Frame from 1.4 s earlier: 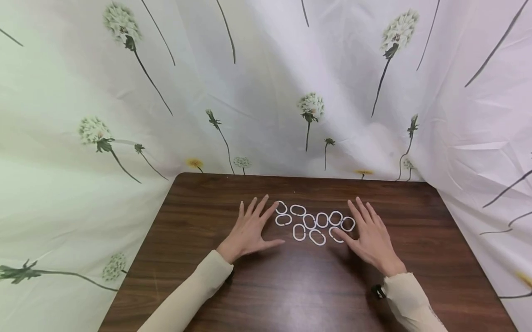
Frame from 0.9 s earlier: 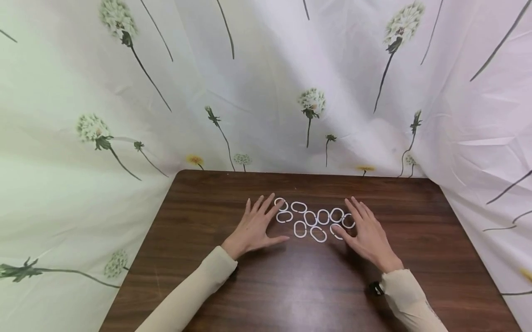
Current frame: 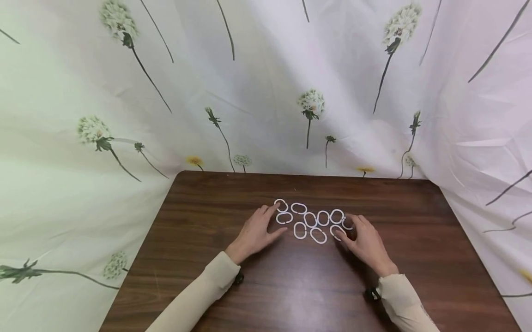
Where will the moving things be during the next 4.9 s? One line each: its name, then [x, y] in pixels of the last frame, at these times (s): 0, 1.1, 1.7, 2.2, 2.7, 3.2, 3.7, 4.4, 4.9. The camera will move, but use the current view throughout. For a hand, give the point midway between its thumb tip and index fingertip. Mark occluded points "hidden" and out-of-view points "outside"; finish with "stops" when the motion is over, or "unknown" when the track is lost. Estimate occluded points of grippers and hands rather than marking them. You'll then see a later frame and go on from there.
white plastic C-shaped ring: [300, 231] [300, 229] [300, 229] [300, 228] [299, 227] [298, 224] [297, 221] stops
white plastic C-shaped ring: [338, 233] [336, 230] [335, 230] [334, 228] [336, 228] [337, 226] [336, 224] [337, 219] [333, 216]
left hand: [272, 216] [291, 227] [292, 227] [292, 227] [292, 227] [288, 218] [287, 215] stops
right hand: [329, 224] [321, 226] [321, 226] [320, 227] [326, 221] [328, 221] [329, 220] [330, 215] [326, 214]

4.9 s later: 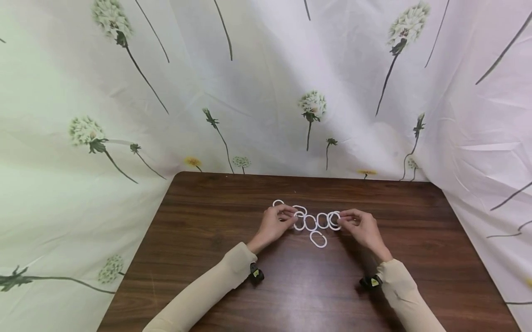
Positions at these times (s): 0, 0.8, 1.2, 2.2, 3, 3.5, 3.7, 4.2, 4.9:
white plastic C-shaped ring: [298, 221] [307, 220] [308, 220] [308, 221] [308, 222] [312, 223] stops
white plastic C-shaped ring: [334, 220] [325, 218] [320, 218] [319, 218] [319, 219] [317, 217] [318, 215] stops
left hand: [286, 215] [292, 214] [293, 214] [293, 216] [296, 216] stops
right hand: [327, 218] [319, 214] [316, 215] [313, 215] [312, 215] [311, 214] stops

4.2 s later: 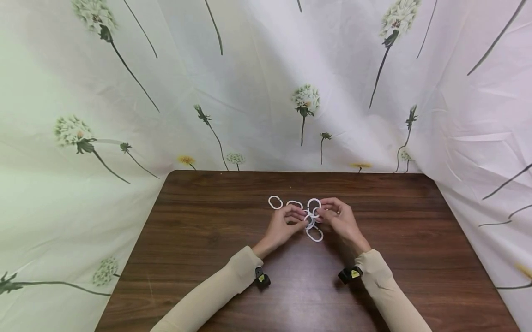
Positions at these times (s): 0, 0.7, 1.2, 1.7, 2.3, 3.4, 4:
white plastic C-shaped ring: [309, 222] [310, 221] [308, 221] [307, 218] [305, 218] [300, 218] [299, 217]
white plastic C-shaped ring: [314, 207] [313, 207] [311, 208] [310, 208] [309, 208] [304, 206] [301, 204]
left hand: [295, 218] [295, 214] [294, 214] [292, 213] [291, 212] [286, 210] [284, 209]
right hand: [308, 207] [306, 206] [304, 208] [303, 209] [303, 211] [313, 218] [313, 225]

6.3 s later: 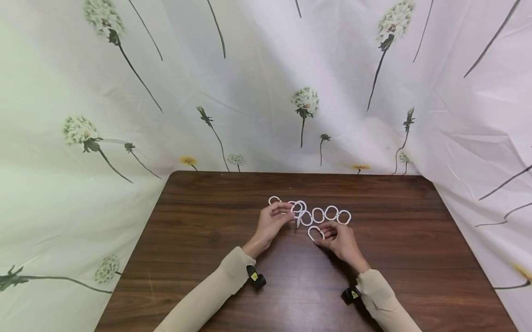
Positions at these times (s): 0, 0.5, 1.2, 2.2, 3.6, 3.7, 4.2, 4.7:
white plastic C-shaped ring: [298, 208] [297, 209] [296, 209] [296, 210] [302, 216] stops
white plastic C-shaped ring: [316, 234] [315, 233] [317, 230] [318, 230] [322, 219] [322, 219] [318, 217] [315, 217]
right hand: [306, 235] [304, 234] [308, 228] [312, 225] [317, 211] [316, 211] [311, 208] [308, 209]

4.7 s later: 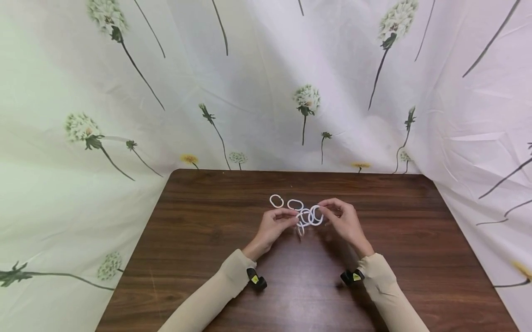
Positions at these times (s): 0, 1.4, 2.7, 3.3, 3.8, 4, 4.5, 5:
white plastic C-shaped ring: [301, 227] [304, 227] [313, 225] [312, 225] [304, 229] [307, 223] stops
white plastic C-shaped ring: [316, 215] [313, 216] [312, 215] [315, 209] stops

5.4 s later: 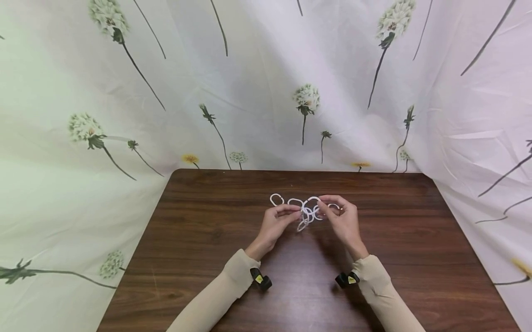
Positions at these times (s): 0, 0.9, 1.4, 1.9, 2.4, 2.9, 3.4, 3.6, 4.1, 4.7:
white plastic C-shaped ring: [312, 206] [310, 208] [308, 209] [305, 209] [303, 210] stops
right hand: [309, 201] [305, 206] [305, 205] [312, 202] [322, 200] [330, 203] [333, 209] stops

